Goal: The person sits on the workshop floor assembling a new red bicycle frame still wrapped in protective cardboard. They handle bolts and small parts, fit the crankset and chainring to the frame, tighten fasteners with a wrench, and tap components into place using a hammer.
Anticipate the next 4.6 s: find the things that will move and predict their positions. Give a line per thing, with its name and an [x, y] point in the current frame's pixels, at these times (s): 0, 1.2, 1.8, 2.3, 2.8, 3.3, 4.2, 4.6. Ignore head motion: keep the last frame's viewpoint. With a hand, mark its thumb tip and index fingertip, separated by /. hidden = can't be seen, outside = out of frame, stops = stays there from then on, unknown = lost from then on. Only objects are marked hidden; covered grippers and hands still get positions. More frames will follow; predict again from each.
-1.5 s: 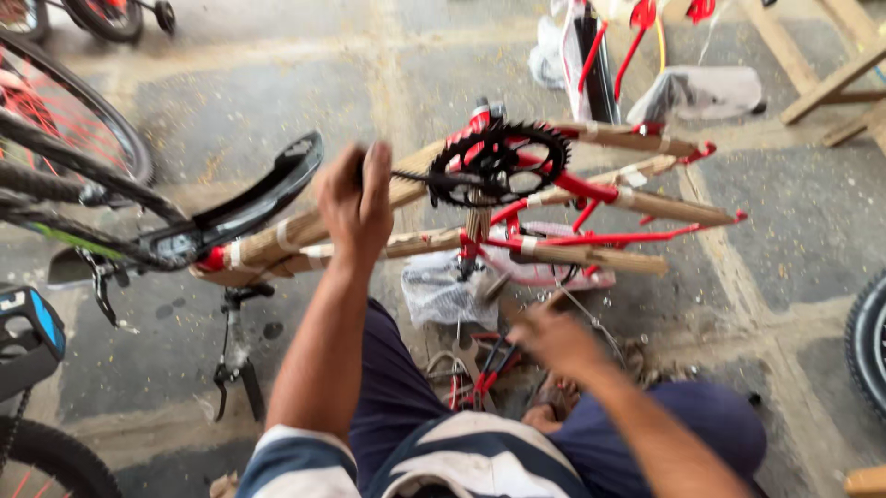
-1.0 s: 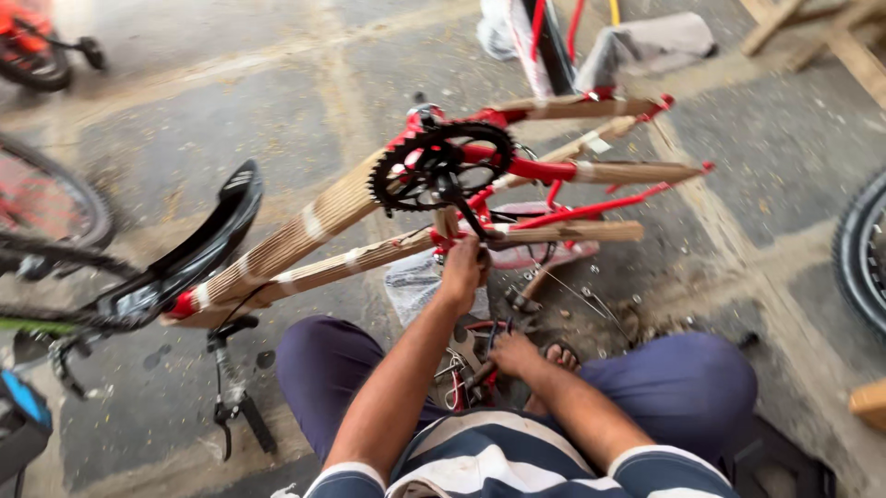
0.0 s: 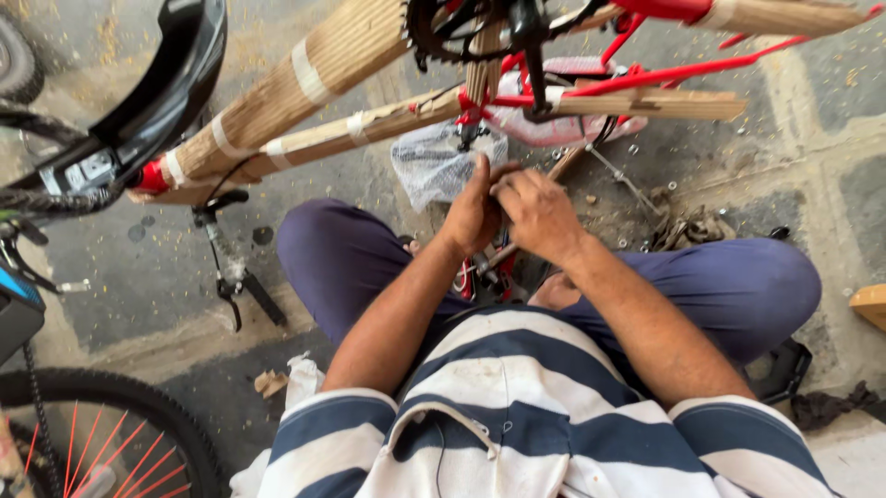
small steel nut: hidden [556, 2] [556, 3] [553, 7] [548, 11] [537, 4] [545, 4] [548, 6]
left hand: [475, 158]/[522, 163] [505, 160]/[511, 160] [501, 161]/[506, 161] [500, 161]/[506, 161] [501, 164]/[504, 165] [498, 170]/[499, 170] [517, 177]/[515, 175] [515, 178]/[515, 177]
right hand: [510, 205]/[497, 190] [566, 7]/outside outside/[627, 11] [648, 9]/[619, 25] [635, 14]/[620, 20] [548, 5]/[541, 22] outside [562, 3]/outside

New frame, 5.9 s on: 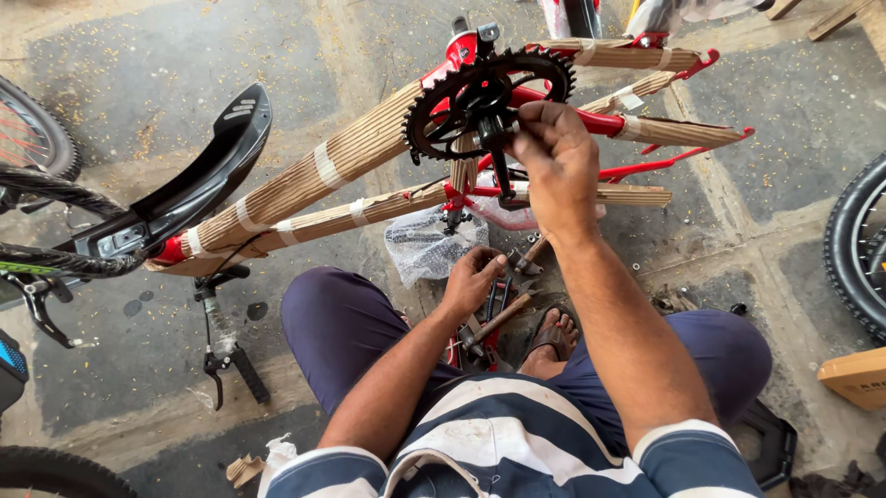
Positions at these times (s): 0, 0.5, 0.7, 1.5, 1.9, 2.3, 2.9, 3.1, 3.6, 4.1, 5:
black crankset with chainring: [487, 107] [487, 107] [487, 107] [487, 107] [487, 107] [487, 107] [487, 107] [487, 107] [486, 103] [424, 125] [350, 152]
left hand: [503, 257]/[502, 259] [501, 258]/[499, 259] [497, 257]/[496, 258] [500, 257]/[499, 258] [501, 258]/[500, 259] [499, 258]/[498, 259] [494, 258]/[493, 256] [480, 242]/[480, 238] [497, 161]/[484, 131] [499, 195]/[483, 200] [438, 259]/[432, 263]
right hand: [520, 134]/[524, 114] [518, 127]/[519, 117] [528, 125]/[529, 118] [523, 135]/[530, 124] [522, 130]/[529, 123] [559, 136]/[557, 137] [565, 145]/[558, 135] [561, 145]/[556, 136] [562, 141]/[554, 132] [561, 234]/[541, 248] [483, 297]/[484, 295]

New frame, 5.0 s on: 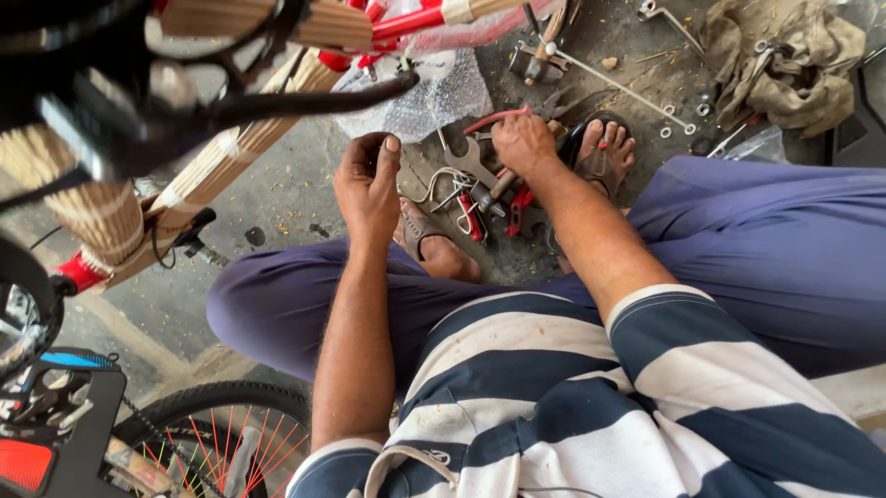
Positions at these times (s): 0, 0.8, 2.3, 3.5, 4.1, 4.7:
black crankset with chainring: [125, 69] [125, 69] outside outside outside outside
small silver wrench: hidden hidden [452, 25] outside [382, 83] [308, 78]
left hand: [392, 142]/[391, 145] [404, 143]/[401, 143] [449, 12]/[450, 2] [437, 23]/[438, 10] outside [396, 16]/outside
right hand: [491, 130]/[494, 125] [497, 135]/[500, 127] [319, 120]/[291, 71] unknown

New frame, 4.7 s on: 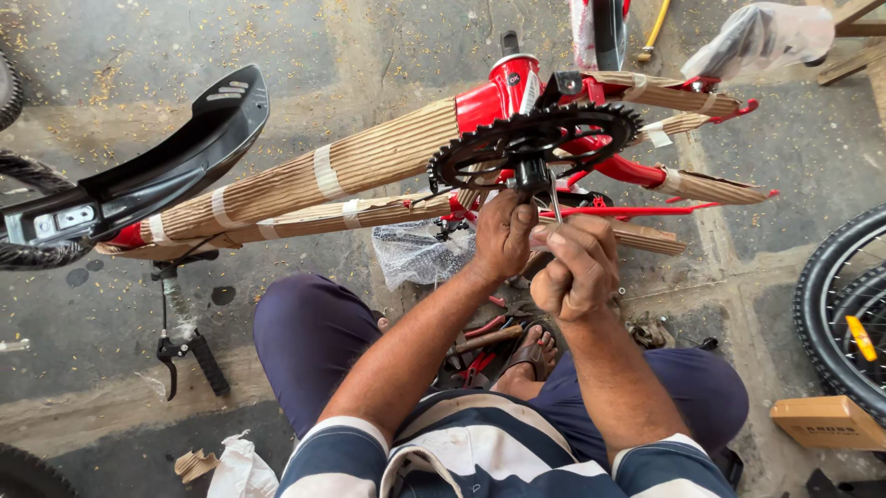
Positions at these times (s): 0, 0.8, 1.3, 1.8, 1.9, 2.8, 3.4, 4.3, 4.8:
black crankset with chainring: [534, 147] [534, 150] [536, 160] [455, 219] [527, 181] stops
small silver wrench: [555, 202] hidden hidden [468, 320] stops
wooden-handled hammer: [487, 339] [487, 339] [487, 339] [487, 339] [487, 347] [497, 343] [503, 341] [583, 361] [692, 194]
left hand: [528, 206]/[530, 213] [532, 218]/[523, 213] [327, 193]/[348, 218] [348, 231]/[369, 247] [369, 254]/[395, 269] [450, 312]/[471, 293] [474, 353]/[468, 340] [542, 369]/[545, 336] outside
right hand: [555, 260]/[559, 234] [712, 222]/[675, 226] [443, 314]/[449, 306] [464, 346]/[461, 338] [465, 348]/[464, 343] [492, 341]/[501, 327] [597, 403]/[599, 401] [599, 338]/[595, 328] [676, 190]/[682, 184]

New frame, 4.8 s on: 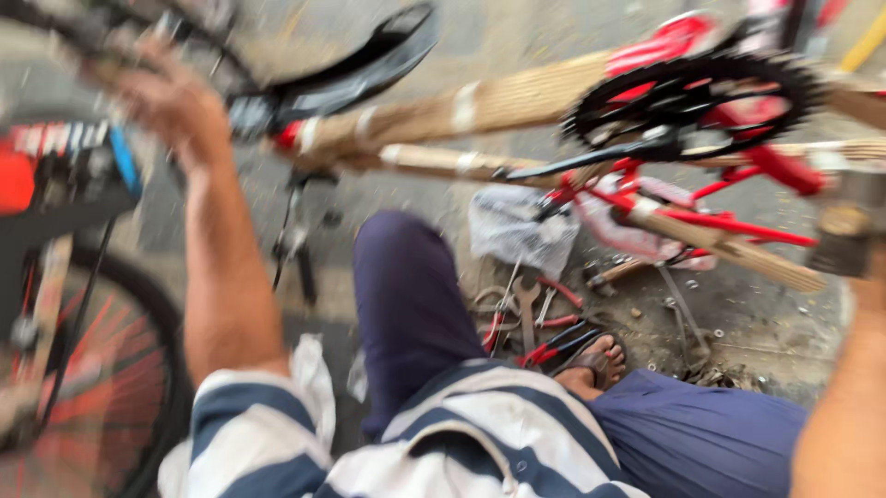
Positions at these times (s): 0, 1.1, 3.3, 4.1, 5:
red bicycle frame wrapped in cardboard: [574, 159] [632, 194] stops
black crankset with chainring: [685, 108] [685, 108] [586, 105] [761, 121] [661, 117]
wooden-handled hammer: [851, 228] [851, 297] outside outside outside
left hand: [147, 57]/[61, 33] [485, 111]/[474, 75] [583, 229]/[575, 236] [703, 121]/[654, 109] outside
right hand: [831, 224]/[841, 219] [744, 323]/[769, 312] [757, 236]/[726, 191] [759, 233]/[727, 189] [794, 226]/[787, 187]

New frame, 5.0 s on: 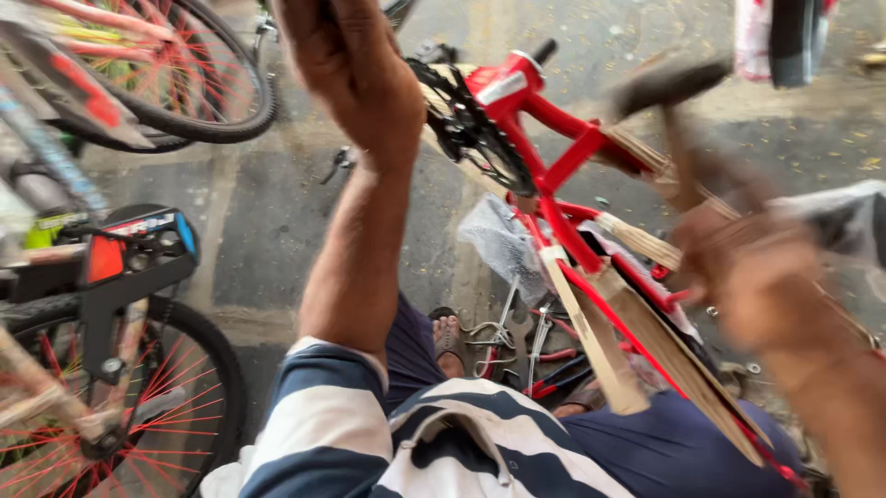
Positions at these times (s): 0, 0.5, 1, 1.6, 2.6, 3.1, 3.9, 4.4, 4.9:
wooden-handled hammer: [681, 145] [733, 142] [602, 200] [602, 198] [599, 197] [598, 195] [694, 169] [599, 192] [590, 197]
left hand: outside outside [403, 73]/outside [384, 125]/[410, 126] [445, 292]/[477, 284] [481, 226]/[505, 227] [474, 220]/[504, 239] [490, 239]/[518, 227] [543, 360]/[576, 284]
right hand: [700, 217]/[703, 173] [742, 206]/[751, 151] [652, 257]/[624, 200] [642, 253]/[614, 197] [641, 253]/[616, 199] [644, 251]/[616, 199] [703, 230]/[705, 178] [642, 250]/[624, 191] [639, 252]/[613, 198]

